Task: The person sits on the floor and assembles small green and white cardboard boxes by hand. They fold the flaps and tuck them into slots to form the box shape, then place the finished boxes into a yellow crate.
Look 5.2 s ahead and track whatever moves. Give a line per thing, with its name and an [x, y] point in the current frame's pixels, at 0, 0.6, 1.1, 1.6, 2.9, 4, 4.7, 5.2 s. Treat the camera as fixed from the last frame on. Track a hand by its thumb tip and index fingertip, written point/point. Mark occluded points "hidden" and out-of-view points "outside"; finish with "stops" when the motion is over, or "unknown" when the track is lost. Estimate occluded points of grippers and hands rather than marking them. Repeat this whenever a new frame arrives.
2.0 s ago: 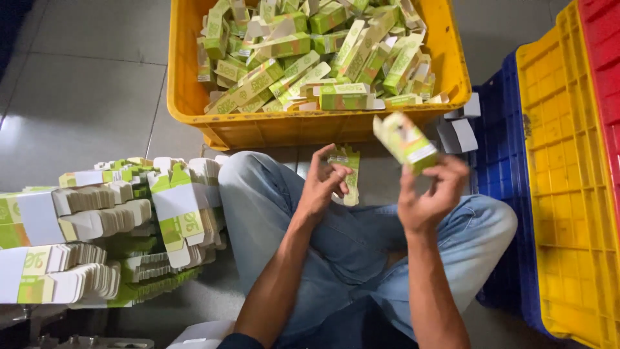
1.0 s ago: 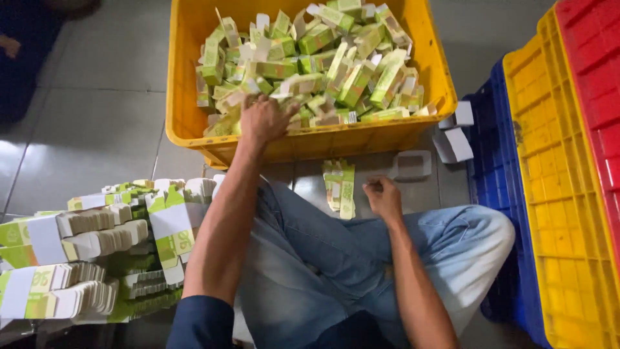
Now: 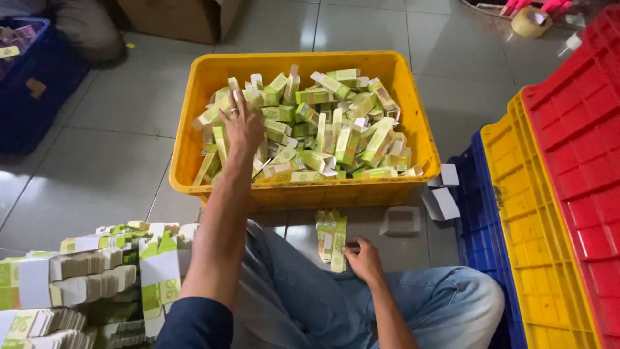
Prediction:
small green and white cardboard box: [337, 244] [343, 230] [332, 233] [345, 246] [352, 253] [350, 257] [381, 207] hidden
left hand: [259, 124]/[258, 113] [335, 217]/[327, 208] [351, 245]/[332, 227] [359, 261]/[340, 233] [361, 266]/[352, 244] [355, 274]/[353, 234] [326, 239]/[295, 205] [319, 220]/[306, 209]
right hand: [342, 250]/[348, 243] [339, 241]/[354, 236] [347, 259]/[343, 254] [356, 245]/[359, 242] [359, 243]/[360, 245] [356, 249]/[357, 246] [396, 226]/[414, 229] [330, 253]/[345, 247]

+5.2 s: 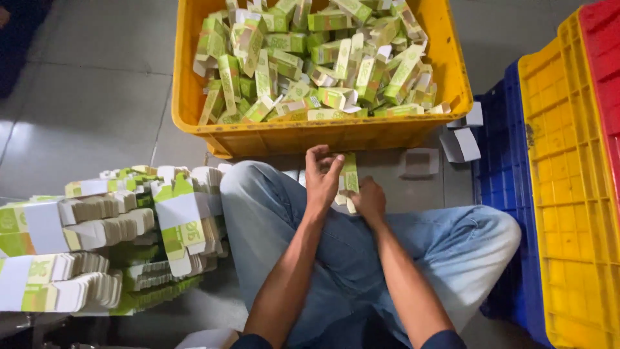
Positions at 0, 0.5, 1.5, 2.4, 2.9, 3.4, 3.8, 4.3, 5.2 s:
small green and white cardboard box: [349, 179] [362, 176] [372, 177] [379, 189] [376, 190] [378, 192] [376, 184] [341, 28] hidden
small green and white cardboard box: hidden hidden [340, 176] [340, 176] [340, 176] [340, 176] [340, 176] [340, 176] [356, 173]
left hand: [343, 158]/[327, 148] [363, 179]/[335, 164] [379, 195]/[366, 174] [384, 208]/[379, 178] [383, 206]/[372, 173] [380, 210]/[375, 172] [382, 202]/[372, 164] [346, 159]/[319, 142] [373, 188]/[355, 161]
right hand: [347, 194]/[361, 188] [366, 188]/[371, 190] [378, 183]/[380, 184] [389, 179]/[390, 183] [382, 184]/[385, 178] [387, 181]/[386, 179] [379, 197]/[389, 167] [366, 160]/[379, 153] [354, 210]/[358, 204]

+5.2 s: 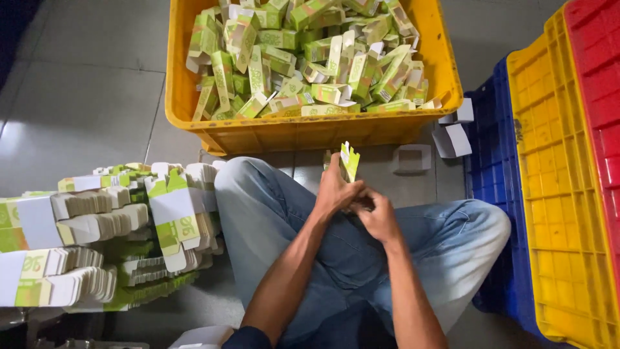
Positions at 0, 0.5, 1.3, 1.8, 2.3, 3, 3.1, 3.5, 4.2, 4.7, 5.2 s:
small green and white cardboard box: [349, 167] [366, 177] [367, 183] [363, 179] [363, 181] [383, 154] [394, 124] [291, 67] stops
small green and white cardboard box: hidden [331, 167] [331, 167] [331, 167] [331, 167] [331, 167] [331, 167] [343, 183] [348, 168] [346, 166] [354, 171]
left hand: [366, 185]/[348, 159] [373, 192]/[361, 166] [384, 199]/[372, 177] [381, 196]/[361, 164] [378, 196]/[361, 162] [374, 185]/[328, 143] [356, 170]/[312, 143] [349, 160]/[324, 144] [369, 182]/[333, 155] [370, 180]/[346, 164] [375, 190]/[356, 161]
right hand: [348, 207]/[351, 201] [370, 178]/[377, 167] [380, 173]/[385, 158] [371, 175]/[373, 170] [372, 174]/[369, 173] [408, 161]/[427, 170] [427, 136]/[436, 135] [347, 194]/[357, 183] [358, 189]/[359, 193] [373, 183]/[368, 175] [366, 172]/[366, 164]

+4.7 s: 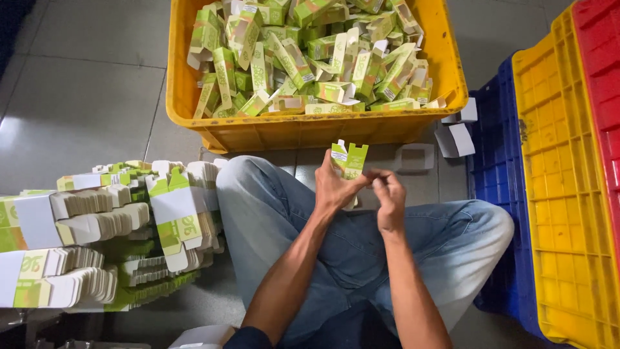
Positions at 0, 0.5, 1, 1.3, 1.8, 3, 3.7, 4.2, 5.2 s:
small green and white cardboard box: [350, 165] [358, 170] [364, 170] [368, 179] [368, 176] [371, 185] stops
left hand: [371, 177]/[346, 161] [376, 187]/[357, 158] [370, 185]/[366, 160] [371, 191]/[367, 165] [381, 189]/[363, 164] [382, 199]/[369, 166] [383, 194]/[367, 169] [382, 198]/[372, 163] [379, 202]/[372, 163]
right hand: [374, 180]/[369, 172] [368, 169]/[368, 161] [375, 170]/[378, 155] [368, 170]/[378, 161] [380, 168]/[391, 164] [378, 182]/[380, 175] [377, 179]/[375, 173] [375, 178]/[379, 172] [374, 179]/[377, 177]

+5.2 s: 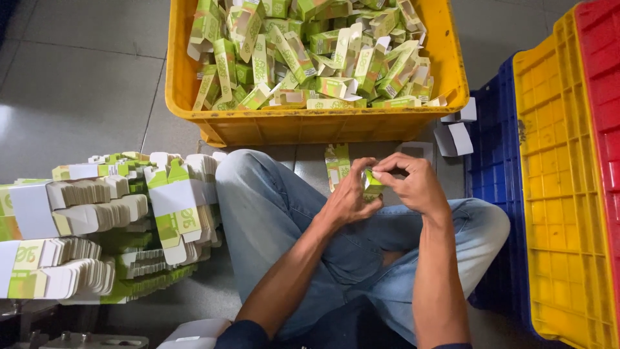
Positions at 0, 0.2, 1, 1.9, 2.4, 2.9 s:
small green and white cardboard box: [372, 180] [368, 182] [373, 159] [366, 159] [362, 162] [366, 168]
left hand: [378, 200]/[371, 160] [375, 197]/[367, 159] [374, 175]/[345, 138] [361, 172]/[367, 156] [359, 173]/[366, 161] [359, 176]/[372, 169]
right hand: [373, 176]/[376, 174] [372, 176]/[370, 180] [368, 172]/[386, 145] [368, 170]/[376, 156] [365, 172]/[373, 151] [364, 178]/[377, 160]

